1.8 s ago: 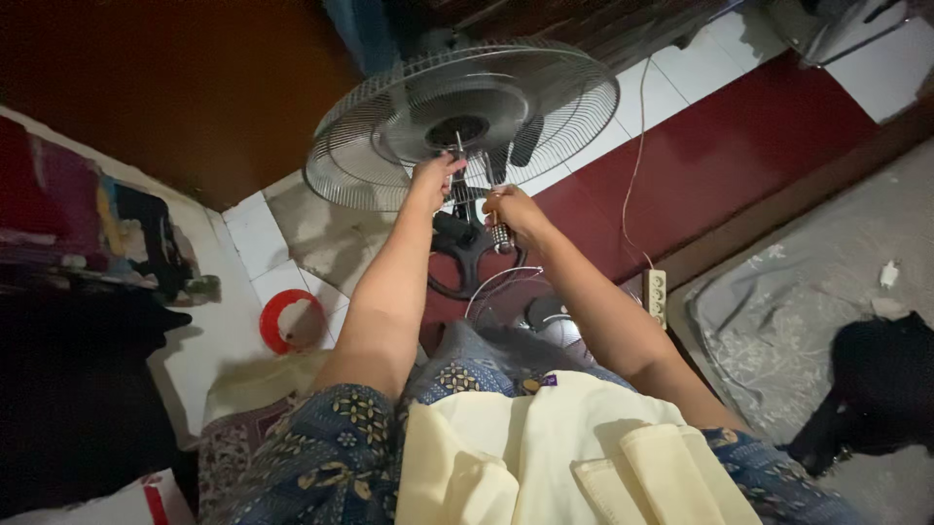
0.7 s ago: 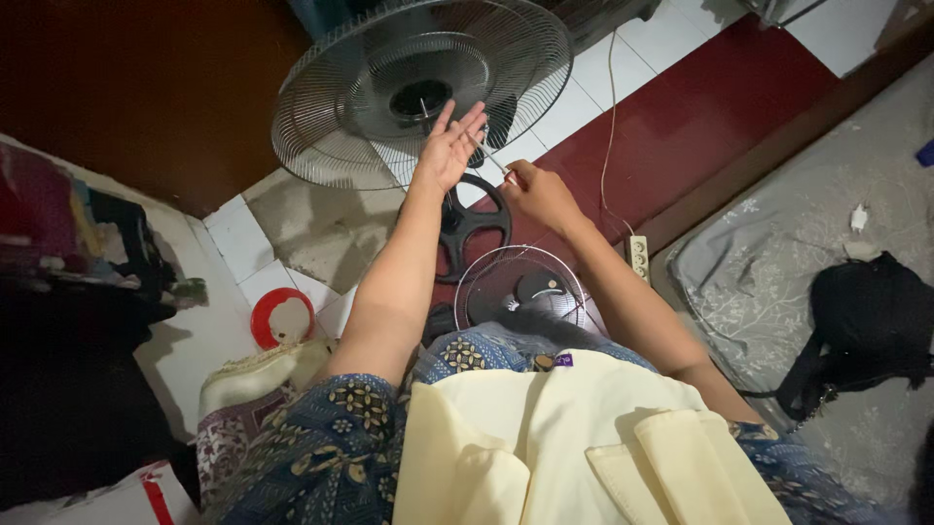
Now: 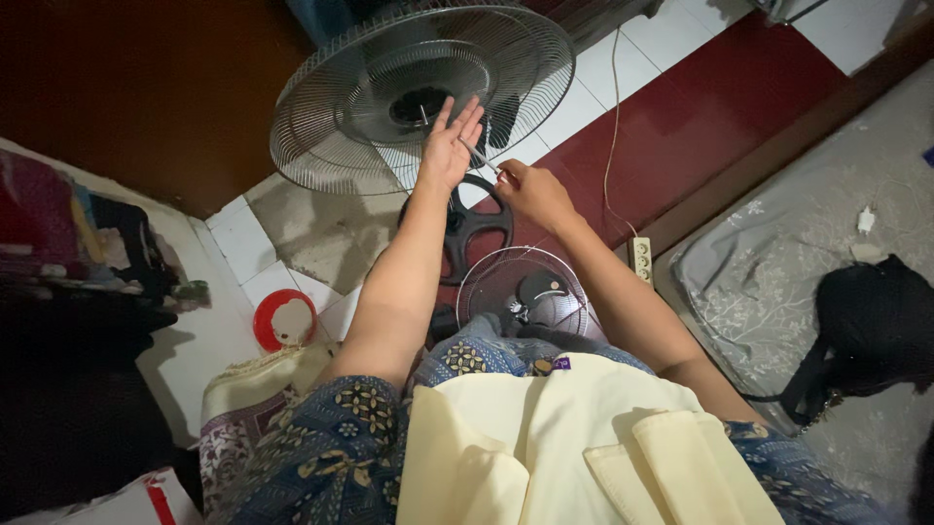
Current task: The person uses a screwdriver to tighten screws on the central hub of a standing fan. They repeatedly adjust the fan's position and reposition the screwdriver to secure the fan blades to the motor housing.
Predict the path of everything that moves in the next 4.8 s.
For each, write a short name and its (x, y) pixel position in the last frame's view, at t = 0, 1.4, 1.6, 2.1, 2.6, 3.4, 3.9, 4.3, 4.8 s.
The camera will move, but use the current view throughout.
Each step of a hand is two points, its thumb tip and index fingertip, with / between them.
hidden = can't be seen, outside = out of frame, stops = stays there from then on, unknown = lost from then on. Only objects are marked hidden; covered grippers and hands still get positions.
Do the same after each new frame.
screwdriver: (498, 172) (485, 148) stops
left hand: (458, 120)/(452, 96) (458, 101)/(470, 96) (461, 99)/(469, 96) (462, 93)/(472, 88) (457, 93)/(468, 86) (454, 90)/(463, 82) (448, 100)/(459, 94) (450, 99)/(458, 93) (386, 184)/(391, 191)
right hand: (498, 183)/(500, 167) (482, 160)/(489, 150) (480, 157)/(487, 151) (479, 151)/(487, 144) (480, 150)/(488, 141) (486, 138)/(491, 155) (483, 145)/(493, 159) (483, 143)/(487, 164) (485, 148)/(490, 168)

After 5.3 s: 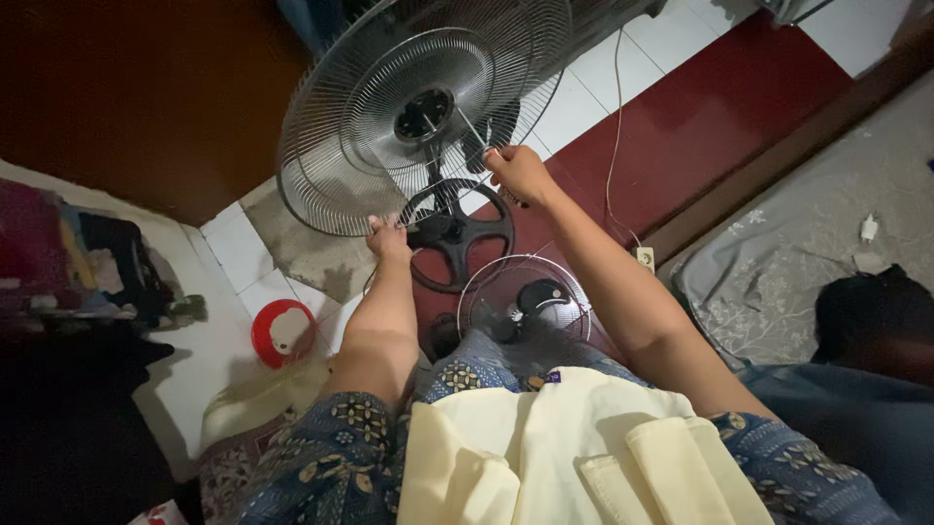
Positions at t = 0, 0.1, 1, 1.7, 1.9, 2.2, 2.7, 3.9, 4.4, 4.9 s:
screwdriver: (487, 150) (487, 151) (484, 149) (483, 151) (485, 151) (485, 150) (489, 152) (573, 56) (531, 26) (540, 53)
standing fan with wire grille: (425, 117) (424, 118) (420, 117) (427, 119) (429, 118) (428, 117) (431, 118) (399, 112) (363, 120) (370, 115)
left hand: (368, 214)/(376, 217) (368, 214)/(376, 220) (453, 152)/(472, 155) (459, 116)/(464, 114) (458, 113)/(462, 113) (454, 111)/(460, 109) (451, 107)/(461, 110) (351, 184)/(354, 187) (273, 172)/(279, 169) (284, 173)/(289, 176)
right hand: (485, 151)/(490, 172) (485, 151)/(491, 174) (483, 151)/(487, 167) (483, 154)/(489, 171) (484, 153)/(490, 170) (484, 150)/(490, 171) (484, 154)/(492, 167) (545, 57)/(560, 49) (502, 29)/(527, 36) (512, 65)/(552, 41)

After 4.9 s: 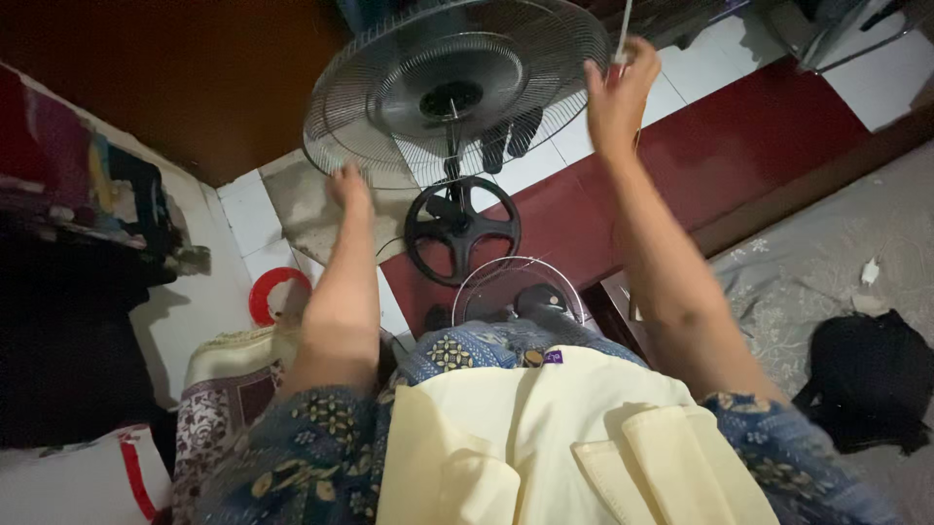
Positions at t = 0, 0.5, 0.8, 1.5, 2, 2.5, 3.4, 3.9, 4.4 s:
screwdriver: (619, 58) (506, 181) (512, 180) (511, 181) (514, 181) (517, 181) (490, 183) (482, 175) (470, 173)
standing fan with wire grille: (452, 102) (471, 105) (471, 105) (471, 105) (471, 105) (471, 105) (471, 105) (477, 111) (479, 112)
left hand: (348, 157)/(350, 162) (471, 137)/(481, 138) (477, 135)/(481, 133) (479, 145)/(477, 137) (479, 146)/(477, 140) (477, 149)/(477, 140) (457, 142)/(448, 130) (451, 129)/(437, 120) (450, 123)/(443, 129)
right hand: (590, 67)/(632, 48) (502, 197)/(510, 182) (508, 195)/(516, 178) (509, 197)/(514, 179) (515, 198)/(519, 178) (515, 197)/(518, 179) (489, 202)/(494, 187) (481, 190)/(486, 175) (466, 182)/(483, 181)

